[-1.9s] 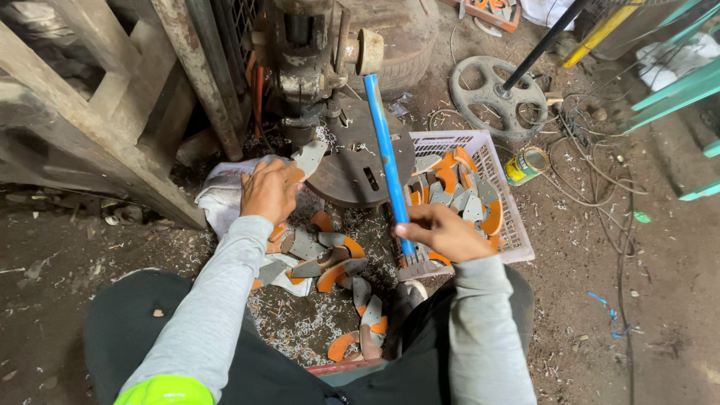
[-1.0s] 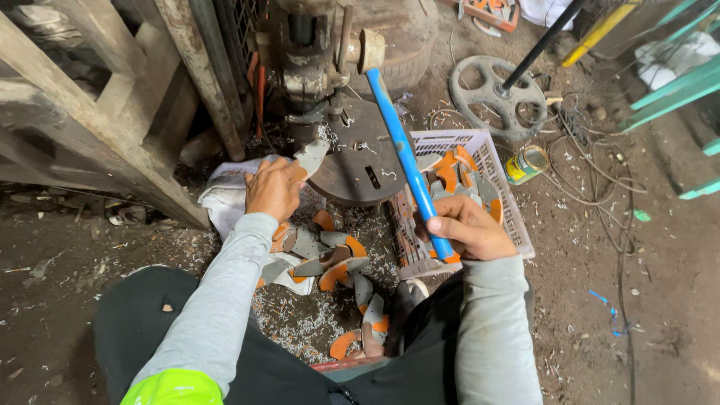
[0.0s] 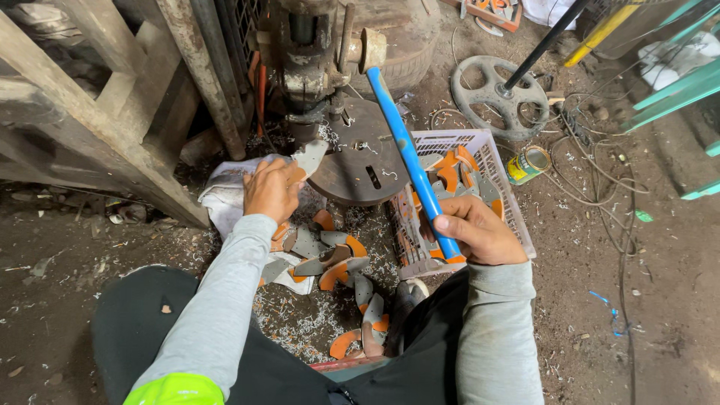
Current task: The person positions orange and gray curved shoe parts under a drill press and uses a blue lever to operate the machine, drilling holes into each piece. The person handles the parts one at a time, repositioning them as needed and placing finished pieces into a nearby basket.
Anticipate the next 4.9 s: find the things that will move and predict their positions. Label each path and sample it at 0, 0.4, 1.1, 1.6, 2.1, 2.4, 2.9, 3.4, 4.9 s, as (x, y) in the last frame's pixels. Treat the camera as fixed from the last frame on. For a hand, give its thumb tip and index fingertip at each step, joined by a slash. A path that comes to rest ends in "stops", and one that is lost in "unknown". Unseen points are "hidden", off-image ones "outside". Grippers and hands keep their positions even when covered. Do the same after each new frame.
blue drill press lever: (411, 162) (407, 163) (404, 163) (405, 163) (411, 163) (413, 162) (406, 166) (393, 162) (414, 161)
orange and gray curved shoe part: (304, 162) (297, 160) (294, 162) (296, 160) (294, 160) (285, 170) (284, 176) (284, 175) (279, 180)
left hand: (298, 186)/(295, 166) (294, 182)/(291, 160) (292, 182)/(288, 159) (292, 183)/(289, 161) (290, 184)/(286, 161) (279, 196)/(278, 171) (279, 199)/(277, 175) (277, 199)/(275, 175) (275, 200)/(266, 163)
right hand: (441, 224)/(430, 232) (430, 228)/(428, 239) (418, 234)/(415, 240) (428, 235)/(420, 238) (437, 227)/(435, 238) (441, 226)/(431, 234) (428, 232)/(423, 241) (402, 231)/(400, 232) (449, 222)/(435, 231)

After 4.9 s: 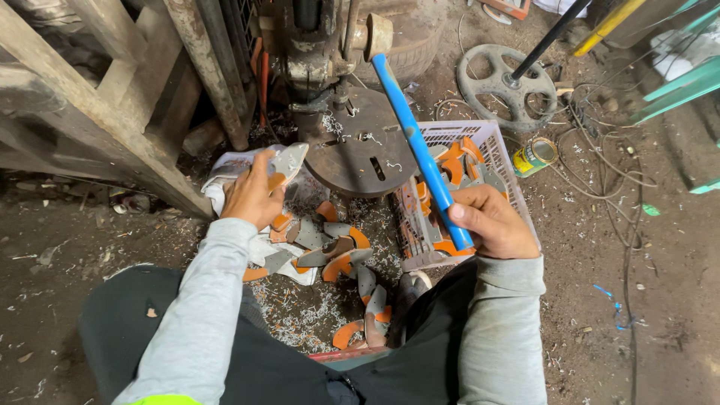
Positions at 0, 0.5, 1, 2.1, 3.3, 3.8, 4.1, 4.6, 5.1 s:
orange and gray curved shoe part: (282, 170) (307, 215) (326, 228) (351, 229) hidden hidden hidden hidden hidden
orange and gray curved shoe part with brown back: (345, 260) (345, 260) (345, 260) (345, 260) (348, 260) (370, 265) (399, 323) (352, 222) (311, 152)
left hand: (278, 190)/(269, 153) (295, 202)/(305, 205) (326, 238)/(321, 209) (353, 251)/(350, 197) (327, 269)/(317, 261) (375, 238)/(380, 235) (402, 302)/(413, 304) (351, 244)/(340, 235) (305, 177)/(299, 158)
right hand: (455, 212)/(441, 222) (451, 214)/(436, 219) (450, 216)/(436, 220) (455, 212)/(434, 214) (460, 211)/(431, 208) (465, 208)/(436, 207) (463, 209)/(433, 205) (459, 206)/(432, 206) (469, 205)/(440, 210)

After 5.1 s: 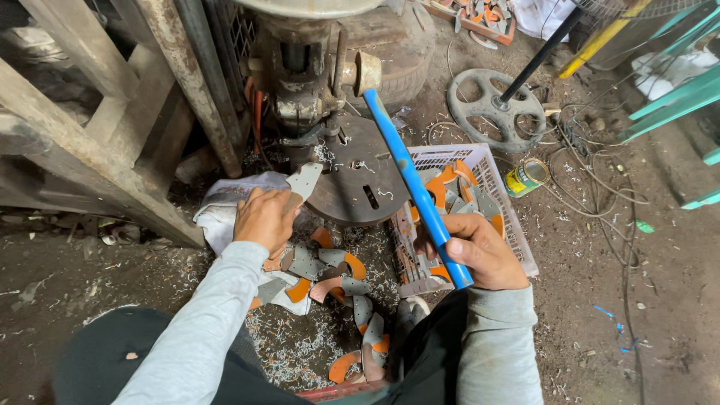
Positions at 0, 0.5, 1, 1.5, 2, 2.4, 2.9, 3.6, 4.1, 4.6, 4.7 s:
blue drill press lever: (414, 187) (406, 193) (391, 188) (386, 184) (385, 187) (383, 183) (407, 192) (387, 186) (389, 188) (385, 183) (383, 182)
right hand: (454, 248)/(426, 250) (434, 258)/(413, 245) (398, 257)/(399, 254) (393, 253)/(392, 250) (399, 256)/(402, 253) (389, 249)/(396, 251) (432, 260)/(417, 259) (401, 256)/(401, 260) (399, 255)/(401, 258) (393, 253)/(401, 259) (390, 252)/(401, 258)

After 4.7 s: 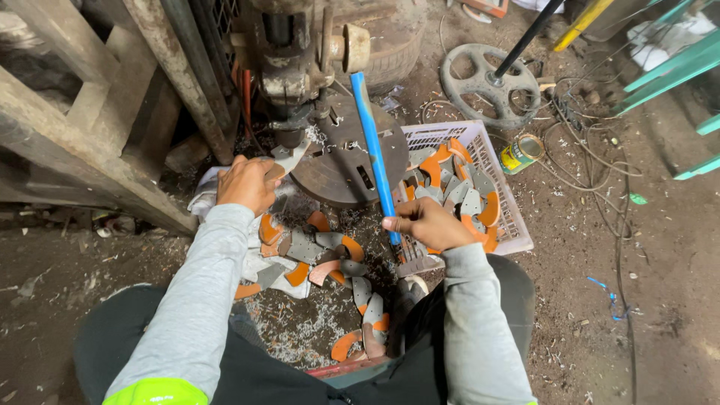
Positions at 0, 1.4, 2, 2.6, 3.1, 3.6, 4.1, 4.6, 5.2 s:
blue drill press lever: (375, 158) (392, 165) (378, 156) (401, 159) (397, 162) (397, 164) (398, 162) stops
orange and gray curved shoe part with brown back: (285, 163) (274, 177) (273, 173) (276, 197) (303, 227) (324, 245) (351, 242) (354, 246) (344, 285)
left hand: (277, 187)/(274, 166) (266, 202)/(263, 180) (266, 202)/(262, 177) (263, 222)/(263, 203) (302, 224)/(307, 214) (326, 258)/(319, 253) (350, 263)/(345, 233) (354, 265)/(338, 251) (355, 273)/(341, 271)
right hand: (385, 228)/(396, 234) (406, 231)/(413, 242) (390, 228)/(397, 234) (436, 221)/(436, 238) (426, 227)/(423, 239) (424, 229)/(417, 235) stops

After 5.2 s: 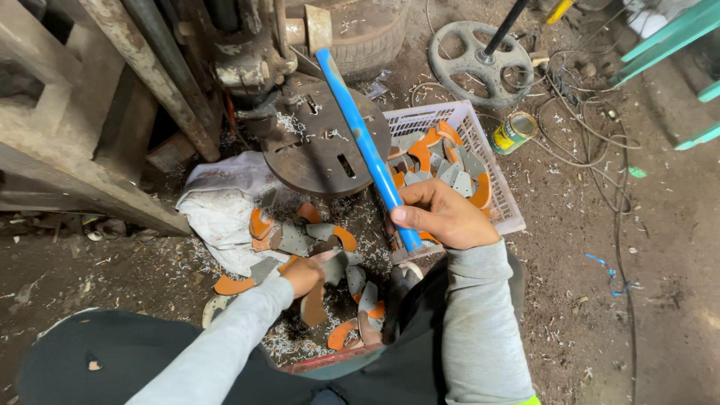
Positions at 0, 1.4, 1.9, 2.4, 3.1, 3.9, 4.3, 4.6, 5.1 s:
blue drill press lever: (369, 150) (367, 147) (367, 149) (360, 154) (370, 152) (347, 144) (348, 134) (348, 135) (361, 140)
orange and gray curved shoe part with brown back: (322, 281) hidden (421, 167) stops
gray and brown curved shoe part: (366, 312) (347, 249) (265, 161) (267, 161) (267, 162) (266, 158) (256, 178) (260, 206) (259, 186)
left hand: (337, 268)/(324, 266) (331, 273)/(332, 253) (254, 191)/(256, 165) (254, 189)/(257, 164) (258, 186)/(257, 165) (256, 185)/(257, 163) (247, 202)/(237, 172) (256, 222)/(251, 208) (266, 211)/(250, 196)
right hand: (395, 219)/(391, 227) (395, 216)/(393, 226) (405, 213)/(389, 217) (385, 225)/(377, 226) (409, 218)/(396, 222) (363, 215)/(371, 215) (390, 215)/(388, 224) (382, 213)/(371, 215) (398, 199)/(380, 199)

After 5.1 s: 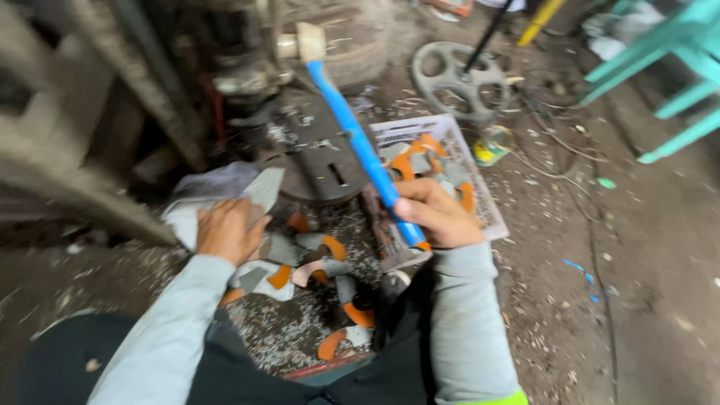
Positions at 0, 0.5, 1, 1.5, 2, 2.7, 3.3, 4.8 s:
blue drill press lever: (364, 153) (371, 162) (354, 164) (362, 165) (344, 161) (368, 164) stops
gray and brown curved shoe part: (260, 197) (262, 173) (261, 173) (261, 171) (260, 173) (251, 184) (250, 184) (282, 234)
left hand: (264, 222)/(248, 207) (265, 194)/(251, 183) (264, 192)/(251, 180) (262, 191)/(251, 180) (261, 192)/(250, 180) (253, 208)/(240, 193) (251, 208)/(240, 193) (280, 222)/(290, 226)
right hand: (400, 208)/(381, 208) (410, 224)/(390, 223) (377, 235)/(375, 229) (386, 235)/(384, 238) (358, 223)/(364, 217) (401, 228)/(393, 231) (404, 227)/(386, 231) (400, 229)/(394, 237)

